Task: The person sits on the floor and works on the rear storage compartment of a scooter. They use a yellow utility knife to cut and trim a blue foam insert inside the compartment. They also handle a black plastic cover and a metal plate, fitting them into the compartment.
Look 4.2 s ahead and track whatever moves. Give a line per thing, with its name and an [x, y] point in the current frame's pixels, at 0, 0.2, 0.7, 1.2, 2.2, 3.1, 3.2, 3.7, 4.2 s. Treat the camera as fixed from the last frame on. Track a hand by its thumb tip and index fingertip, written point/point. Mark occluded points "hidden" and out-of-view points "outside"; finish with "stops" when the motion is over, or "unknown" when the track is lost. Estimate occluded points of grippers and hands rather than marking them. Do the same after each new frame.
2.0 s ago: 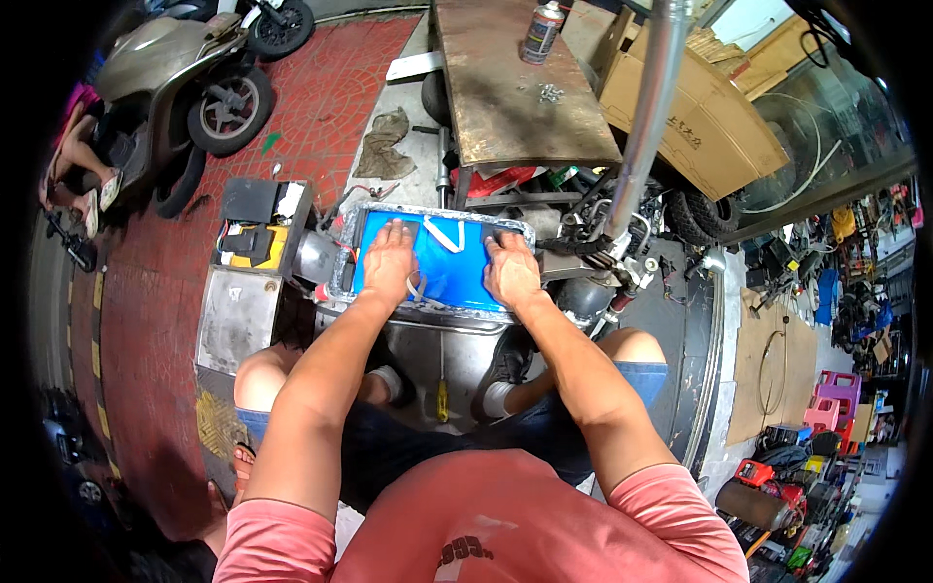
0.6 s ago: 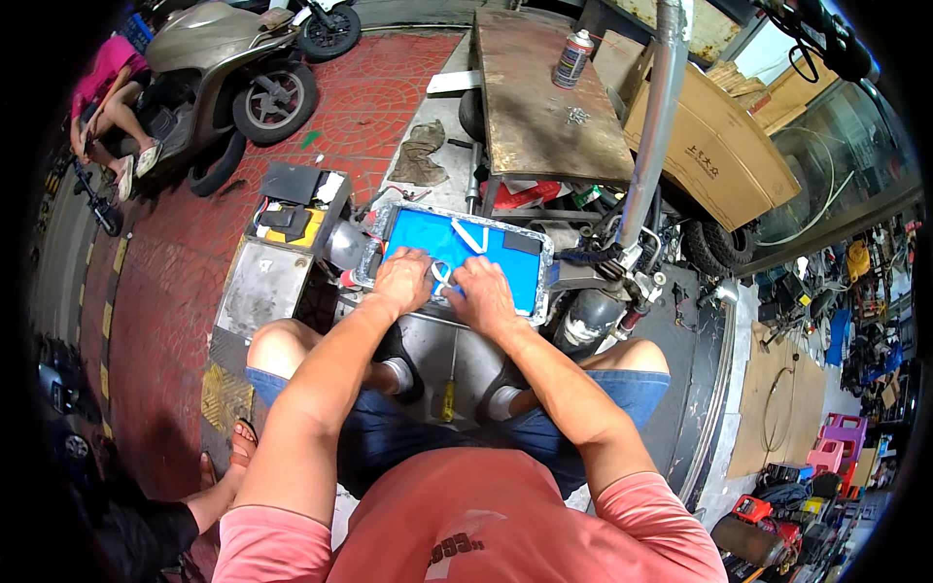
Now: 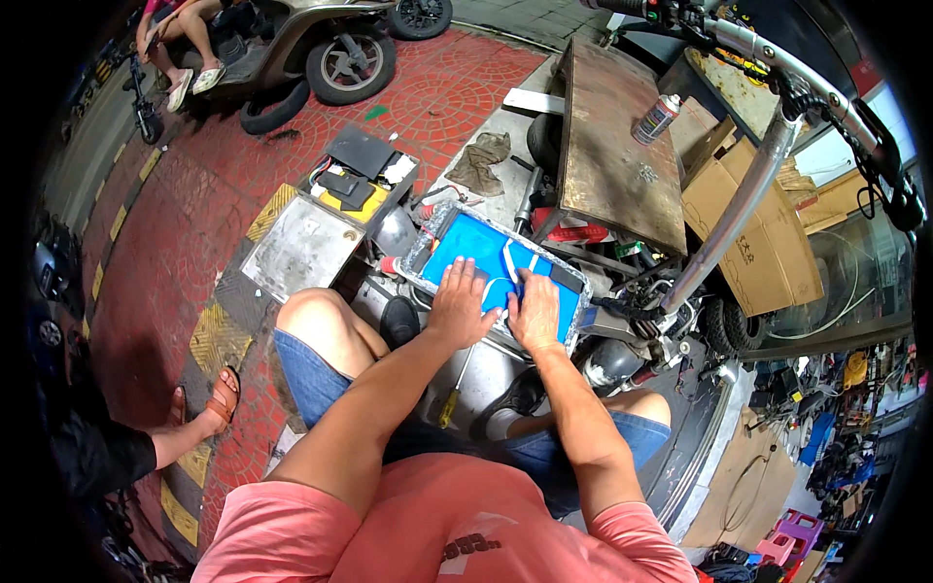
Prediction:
left hand: [495, 310]/[481, 277] [497, 312]/[484, 275] [497, 312]/[485, 274] [499, 319]/[502, 276] stops
right hand: [513, 297]/[520, 276] [511, 301]/[509, 287] [508, 311]/[510, 285] [507, 318]/[504, 287] [489, 360]/[507, 301] [492, 336]/[506, 297] stops

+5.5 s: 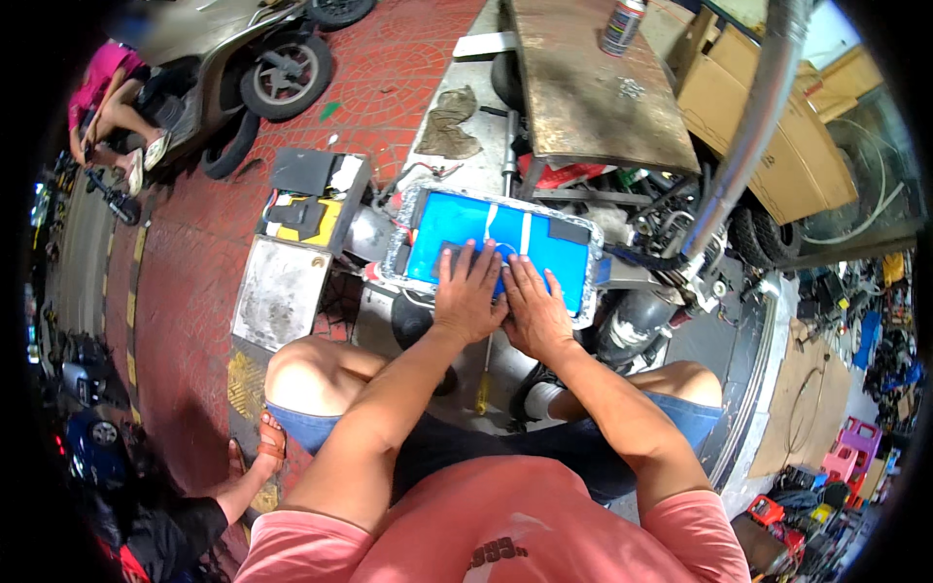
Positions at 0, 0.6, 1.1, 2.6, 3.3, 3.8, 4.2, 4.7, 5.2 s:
left hand: [500, 297]/[496, 253] [499, 286]/[496, 235] [501, 332]/[480, 290] [637, 497]/[645, 467] [660, 437]/[653, 416] [559, 425]/[520, 406] [742, 402]/[722, 396] [872, 395]/[858, 389] [822, 333]/[818, 345]
right hand: [508, 315]/[508, 270] [538, 347]/[532, 329] [554, 414]/[567, 409] [737, 478]/[739, 472] [732, 439]/[728, 435] outside outside [802, 550]/[794, 551] [827, 532]/[818, 535]

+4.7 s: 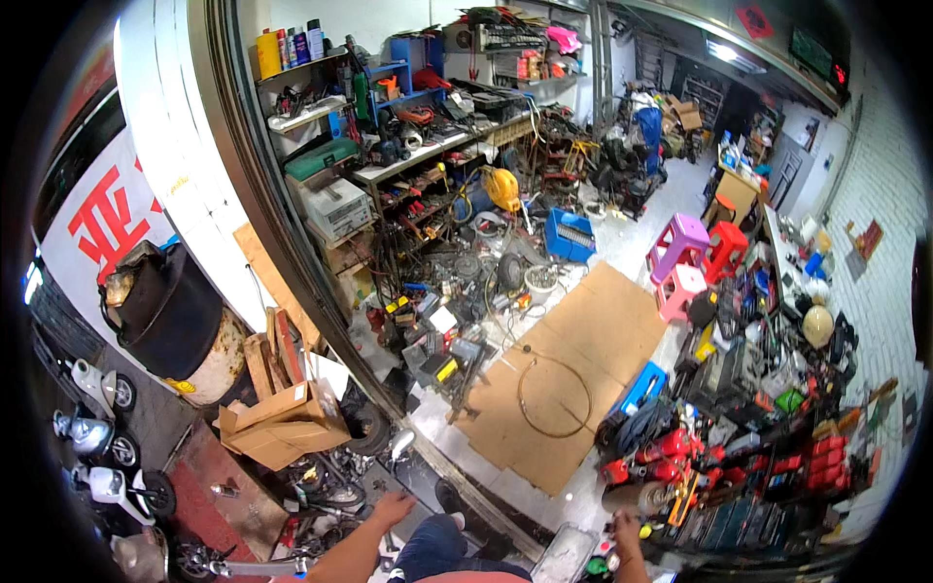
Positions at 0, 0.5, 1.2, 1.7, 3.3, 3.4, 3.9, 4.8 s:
left hand: [417, 501]/[413, 505] [384, 496]/[388, 504] [403, 434]/[400, 435] [508, 319]/[510, 328] [571, 170]/[570, 176] [572, 167]/[571, 173] [643, 191]/[647, 190] [665, 185]/[667, 191]
right hand: [613, 518]/[612, 521] [609, 497]/[606, 504] [614, 502]/[608, 515] [682, 278]/[681, 288] [650, 204]/[655, 212] [650, 201]/[656, 208] [584, 137]/[584, 138] [589, 129]/[586, 129]

